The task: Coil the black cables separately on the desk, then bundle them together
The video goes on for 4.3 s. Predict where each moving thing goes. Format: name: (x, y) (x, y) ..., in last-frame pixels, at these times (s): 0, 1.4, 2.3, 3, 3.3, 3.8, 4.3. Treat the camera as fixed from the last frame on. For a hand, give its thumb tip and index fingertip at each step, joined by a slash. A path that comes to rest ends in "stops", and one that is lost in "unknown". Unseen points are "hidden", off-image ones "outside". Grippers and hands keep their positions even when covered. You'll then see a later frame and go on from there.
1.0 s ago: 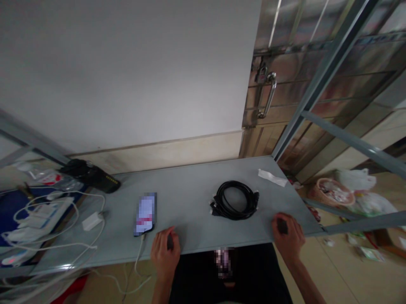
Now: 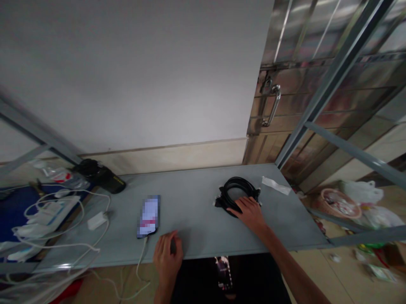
black cable: (238, 195) (262, 210) (230, 243) (230, 244) (220, 246) (220, 245) (201, 217)
left hand: (176, 238)/(179, 234) (189, 242)/(189, 234) (145, 245)/(151, 236) (193, 240)/(198, 230) (211, 242)/(217, 235) (199, 245)/(210, 243) (190, 235)/(178, 221)
right hand: (228, 208)/(234, 206) (273, 211)/(261, 219) (336, 238)/(320, 235) (259, 243)/(249, 237) (216, 275)/(208, 257) (210, 295)/(208, 276) (207, 234)/(199, 230)

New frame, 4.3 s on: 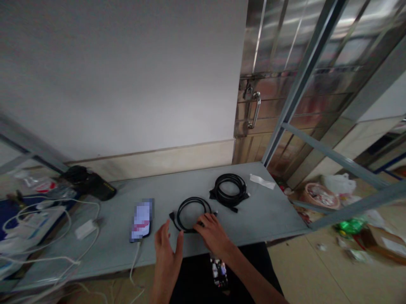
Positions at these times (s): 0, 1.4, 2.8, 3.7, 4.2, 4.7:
black cable: (229, 190) (290, 146) (241, 221) (202, 243) (205, 250) (211, 240)
left hand: (183, 232)/(172, 221) (204, 246)/(207, 245) (166, 244)/(168, 239) (189, 240)/(201, 237) (175, 247)/(185, 260) unknown
right hand: (200, 231)/(192, 229) (321, 148)/(305, 162) (309, 221)/(295, 217) (206, 298)/(203, 296) (218, 288)/(212, 247) (230, 249)/(223, 252)

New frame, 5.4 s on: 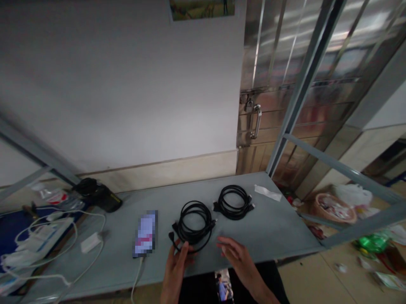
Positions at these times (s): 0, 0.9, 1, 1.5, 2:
black cable: (192, 231) (195, 225) (195, 224) (194, 218) (194, 218)
left hand: (189, 245)/(184, 241) (194, 244)/(195, 235) (196, 244)/(194, 238) (200, 235)/(197, 228) (197, 235)/(196, 228)
right hand: (224, 248)/(216, 242) (235, 216)/(233, 207) (235, 218)/(234, 212) (235, 216)/(235, 216) (237, 217)/(235, 216)

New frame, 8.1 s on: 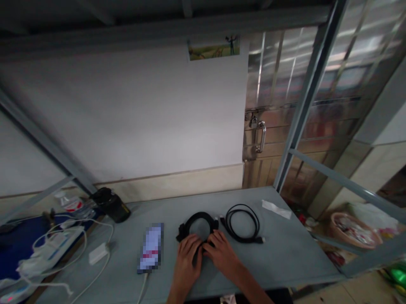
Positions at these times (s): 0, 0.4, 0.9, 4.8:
black cable: (243, 223) (243, 223) (251, 234) hidden
right hand: (204, 253)/(203, 248) (208, 248)/(208, 237) (245, 250)/(246, 249) unknown

